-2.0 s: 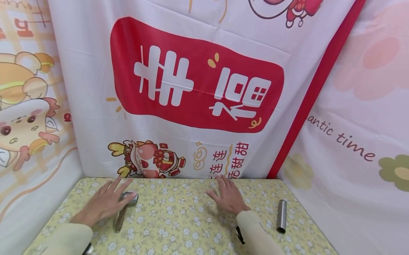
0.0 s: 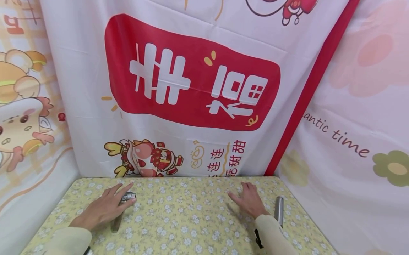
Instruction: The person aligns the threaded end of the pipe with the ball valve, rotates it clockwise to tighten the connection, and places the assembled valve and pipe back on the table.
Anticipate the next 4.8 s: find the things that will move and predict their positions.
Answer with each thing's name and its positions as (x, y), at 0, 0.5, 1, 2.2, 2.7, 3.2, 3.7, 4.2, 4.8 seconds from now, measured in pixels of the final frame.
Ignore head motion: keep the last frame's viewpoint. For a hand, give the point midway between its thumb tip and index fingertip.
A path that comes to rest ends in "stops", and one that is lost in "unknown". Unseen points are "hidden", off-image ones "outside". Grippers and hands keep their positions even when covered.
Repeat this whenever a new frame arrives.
left hand: (132, 191) (131, 192) (132, 194) (126, 195) stops
right hand: (233, 188) (242, 192) (250, 194) (261, 198) (269, 203) (273, 207) stops

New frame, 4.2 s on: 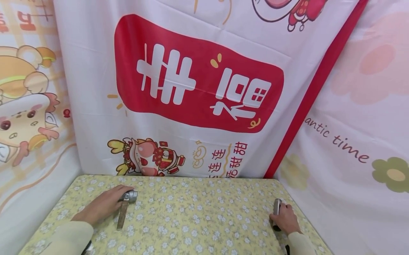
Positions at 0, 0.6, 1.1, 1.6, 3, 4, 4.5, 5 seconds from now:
metal ball valve with lever handle: (128, 198) (128, 197) (126, 199) (126, 198) (128, 195) (134, 197) (135, 198) (139, 199)
threaded steel pipe: (277, 213) (278, 212) (282, 205) (279, 202) (270, 196) (261, 196) (257, 198) (254, 200)
left hand: (129, 196) (128, 194) (126, 195) (126, 194) (128, 191) (133, 192) (136, 193) (140, 194)
right hand: (273, 211) (274, 210) (277, 204) (275, 202) (266, 193) (256, 193) (251, 195) (245, 195)

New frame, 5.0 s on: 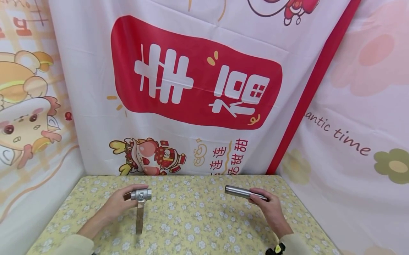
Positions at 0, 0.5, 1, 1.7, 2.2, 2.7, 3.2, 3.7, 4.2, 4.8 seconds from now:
metal ball valve with lever handle: (141, 198) (148, 199) (155, 200) (161, 202) (163, 203) (166, 204) (168, 206) (170, 207) stops
threaded steel pipe: (246, 193) (243, 195) (238, 196) (233, 199) (230, 200) (226, 201) (223, 203) (221, 204) (218, 205) (217, 205)
left hand: (142, 193) (149, 194) (155, 195) (163, 197) (165, 198) (167, 198) (170, 200) (171, 201) stops
right hand: (247, 192) (243, 193) (239, 193) (235, 195) (232, 197) (228, 197) (226, 199) (224, 198) (221, 200) (219, 199)

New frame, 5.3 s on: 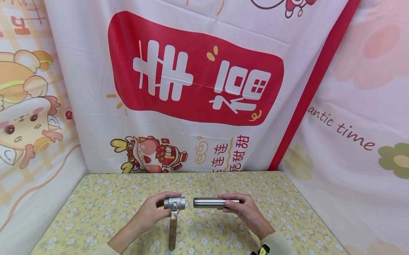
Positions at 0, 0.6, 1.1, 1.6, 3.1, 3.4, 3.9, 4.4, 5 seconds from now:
threaded steel pipe: (217, 203) (215, 203) (213, 204) (211, 204) (209, 205) (207, 204) stops
right hand: (219, 198) (218, 198) (217, 199) (215, 199) (211, 199) (210, 197) (208, 201) (208, 198) (208, 197)

